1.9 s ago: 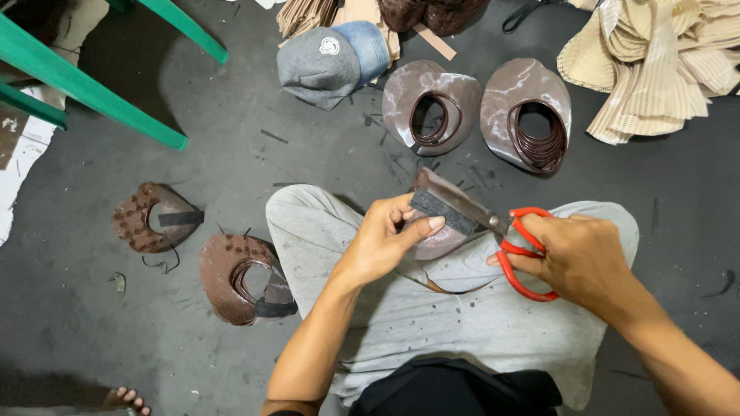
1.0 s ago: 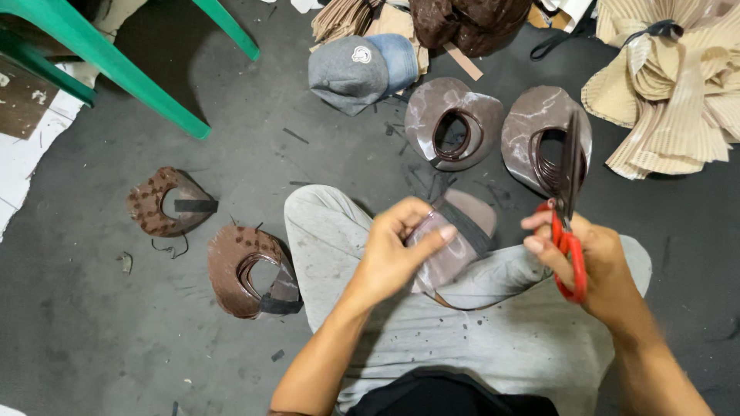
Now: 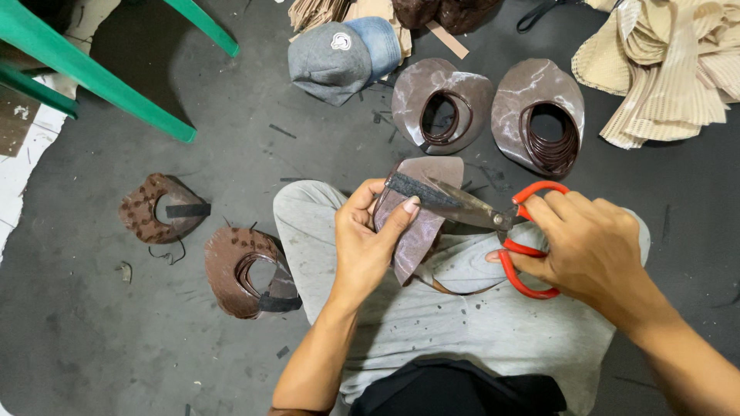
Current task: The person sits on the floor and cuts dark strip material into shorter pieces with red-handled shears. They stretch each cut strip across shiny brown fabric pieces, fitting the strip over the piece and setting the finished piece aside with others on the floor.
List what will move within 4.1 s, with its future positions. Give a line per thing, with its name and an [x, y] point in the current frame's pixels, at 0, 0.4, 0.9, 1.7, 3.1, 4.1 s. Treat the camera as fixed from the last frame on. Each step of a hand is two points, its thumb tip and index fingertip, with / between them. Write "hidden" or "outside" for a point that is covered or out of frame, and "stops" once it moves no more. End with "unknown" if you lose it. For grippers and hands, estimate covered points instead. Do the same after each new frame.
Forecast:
red-handled shears: [502, 221] [500, 222] [493, 218] [507, 217] [567, 208] [545, 211]
shiny brown fabric piece with dark strip: [419, 215] [415, 212] [435, 215] [405, 181] [436, 111] [436, 111]
left hand: [414, 203]/[410, 187] [405, 199]/[405, 187] [418, 209]/[421, 193] [398, 192]/[395, 161] [382, 162]/[376, 136] [269, 293]/[267, 293]
right hand: [495, 258]/[533, 213] [503, 259]/[540, 221] [491, 253]/[526, 214] [487, 250]/[528, 228] [547, 216]/[555, 215] [533, 230]/[551, 217]

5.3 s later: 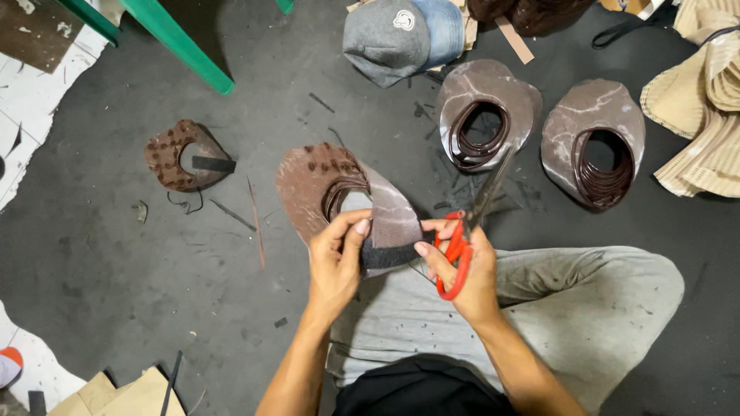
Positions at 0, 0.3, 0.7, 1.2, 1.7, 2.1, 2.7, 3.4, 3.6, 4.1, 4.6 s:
red-handled shears: [472, 224] [478, 218] [478, 214] [422, 223] [460, 234] [517, 249] [523, 236] [580, 256] [559, 254] [552, 250] [570, 252]
shiny brown fabric piece with dark strip: [353, 210] [351, 210] [357, 209] [205, 221] [253, 189] [407, 170] [443, 196] [488, 203] [484, 218] [480, 213] [497, 221]
left hand: [363, 221]/[370, 214] [354, 221]/[360, 212] [336, 215]/[342, 202] [250, 232]/[244, 227] [232, 179]/[239, 181] [419, 189]/[398, 152] [462, 201]/[447, 167] [466, 224]/[482, 198] [473, 231]/[485, 215] [475, 231]/[490, 213] [487, 232]/[496, 213]
right hand: [425, 248]/[444, 238] [431, 247]/[452, 238] [428, 241]/[446, 231] [388, 250]/[398, 245] [439, 259]/[448, 271] [483, 284]/[527, 248] [492, 265]/[543, 242] [556, 294]/[613, 245] [546, 291]/[595, 243] [546, 289]/[592, 249] [545, 277]/[573, 259]

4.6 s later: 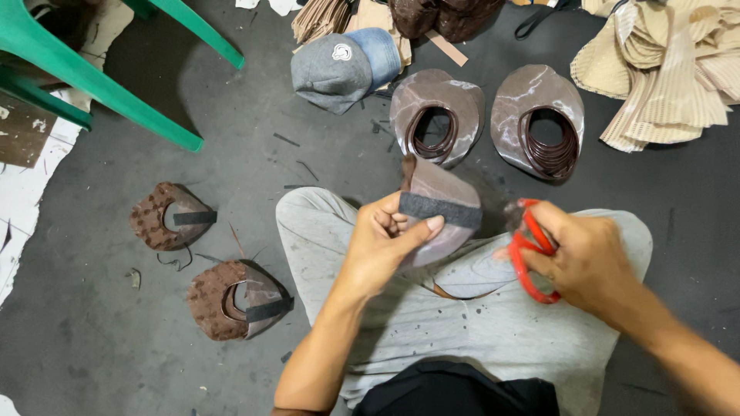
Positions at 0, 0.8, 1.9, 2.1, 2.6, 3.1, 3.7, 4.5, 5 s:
red-handled shears: [519, 225] [553, 197] [510, 226] [505, 226] [510, 228] [507, 231] [506, 229] [545, 217] [545, 234]
shiny brown fabric piece with dark strip: [439, 211] [449, 215] [418, 212] [419, 212] [418, 217] [418, 222] [424, 223] [429, 220] [434, 123]
left hand: [439, 224]/[443, 205] [437, 227]/[421, 219] [398, 209]/[389, 171] [400, 213]/[392, 179] [401, 214]/[394, 179] [402, 214]/[393, 178] [399, 209]/[369, 158] [395, 193]/[374, 155] [428, 172]/[435, 159]
right hand: [502, 254]/[525, 231] [516, 225]/[536, 207] [506, 263]/[539, 207] [500, 265]/[533, 211] [512, 267]/[540, 215] [512, 270]/[541, 220] [507, 269]/[538, 222] [529, 235]/[543, 228] [531, 245]/[533, 251]

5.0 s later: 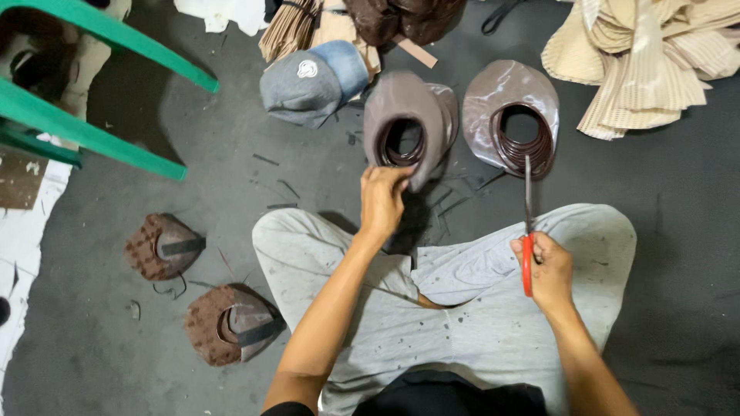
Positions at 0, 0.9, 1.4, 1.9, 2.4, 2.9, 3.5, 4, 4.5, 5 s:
red-handled shears: [528, 231] [492, 247] [471, 251] [464, 250] [444, 250] [401, 258] [414, 252] [413, 257] [411, 257] [403, 259]
shiny brown fabric piece with dark strip: [231, 325] [231, 325] [213, 322] [181, 314] [223, 275] [110, 350] [131, 323] [170, 298] [178, 291] [159, 296]
left hand: [403, 179]/[408, 166] [282, 342]/[263, 343] [266, 325]/[238, 328] [223, 301]/[216, 309] [218, 290]/[222, 287] [133, 328]/[129, 325] [75, 352]/[80, 345] [88, 334]/[108, 311] [151, 312]/[145, 289] [121, 315]/[126, 304]
right hand: [516, 244]/[519, 249] [487, 263]/[489, 255] [470, 271]/[472, 266] [467, 271]/[464, 265] [430, 274]/[434, 267] [394, 281]/[396, 277] [408, 276]/[414, 285] [408, 279]/[414, 286] [403, 281]/[409, 286] [396, 282]/[403, 288]

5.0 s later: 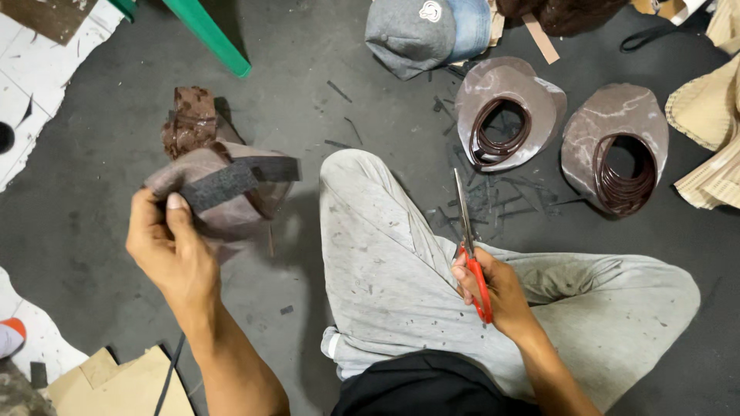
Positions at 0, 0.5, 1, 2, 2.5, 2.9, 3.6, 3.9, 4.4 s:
red-handled shears: [469, 247] [482, 247] [479, 248] [448, 239] [408, 191] [378, 97] [598, 228] [562, 280] [558, 259]
shiny brown fabric piece with dark strip: [222, 192] [218, 233] [244, 238] [277, 232] [340, 240] [262, 134] [288, 153] stops
shiny brown fabric piece with dark strip: hidden hidden hidden hidden [260, 259] [176, 274] [454, 175] [496, 194] [494, 200]
left hand: [186, 197]/[191, 188] [243, 208]/[237, 202] [280, 204]/[256, 221] [277, 241]/[276, 228] [237, 274]/[233, 259] [180, 276]/[157, 268] [452, 206]/[464, 187] [488, 193]/[494, 163] [518, 222]/[504, 182]
right hand: [456, 267]/[458, 275] [469, 266]/[468, 274] [468, 274]/[465, 272] [432, 263]/[436, 262] [373, 245]/[392, 219] [336, 146]/[341, 131] [538, 253]/[555, 257] [528, 303]/[564, 293] [524, 284]/[584, 263]

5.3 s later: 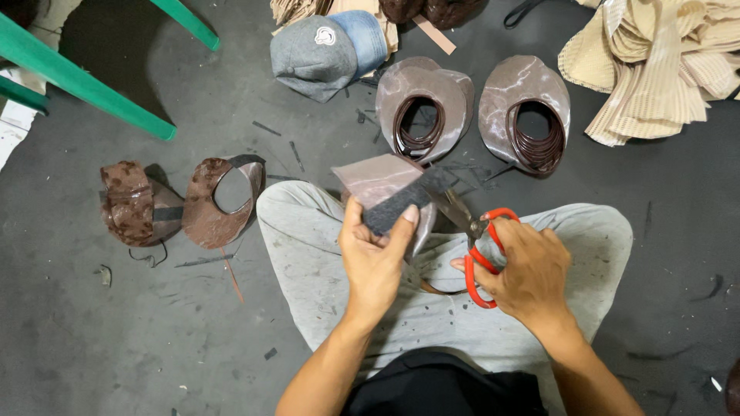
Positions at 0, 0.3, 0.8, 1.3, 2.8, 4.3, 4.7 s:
red-handled shears: [475, 230] [478, 227] [515, 241] [497, 243] [484, 266] [488, 234] [491, 238]
shiny brown fabric piece with dark strip: [387, 199] [391, 200] [403, 197] [414, 221] [449, 298] [400, 222] [403, 226]
left hand: [413, 212]/[392, 183] [418, 211]/[395, 182] [398, 212]/[405, 191] [413, 230]/[426, 207] [448, 304]/[442, 256] [388, 221]/[383, 198] [389, 220]/[385, 197]
right hand: [457, 263]/[489, 230] [462, 259]/[502, 245] [495, 279]/[535, 238] [496, 282]/[529, 240] [475, 293]/[466, 266] [485, 271]/[521, 223] [488, 280]/[520, 229]

